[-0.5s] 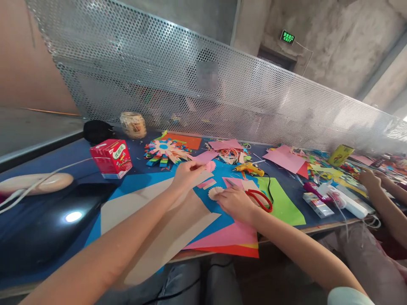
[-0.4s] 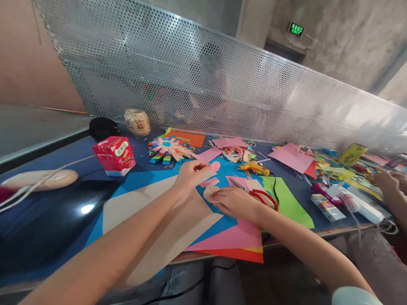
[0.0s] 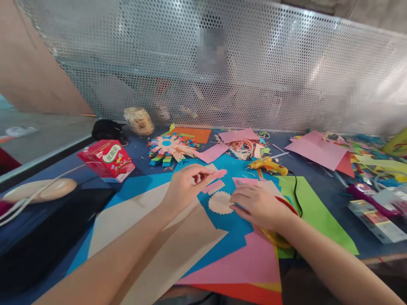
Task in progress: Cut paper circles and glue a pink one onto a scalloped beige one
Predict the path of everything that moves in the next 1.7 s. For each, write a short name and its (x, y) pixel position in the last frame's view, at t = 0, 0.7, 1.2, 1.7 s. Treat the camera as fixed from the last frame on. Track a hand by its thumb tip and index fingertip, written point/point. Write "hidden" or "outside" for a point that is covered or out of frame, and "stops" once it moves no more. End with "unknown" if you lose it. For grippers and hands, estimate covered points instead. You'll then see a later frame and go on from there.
small pink paper circle: (211, 170) (221, 202) stops
left hand: (215, 175)/(213, 178) (208, 211)/(221, 215) (209, 218)/(222, 220) (212, 210)/(218, 212)
right hand: (231, 204)/(232, 207) (244, 192)/(247, 203) (236, 204)/(230, 205) (235, 206)/(231, 209)

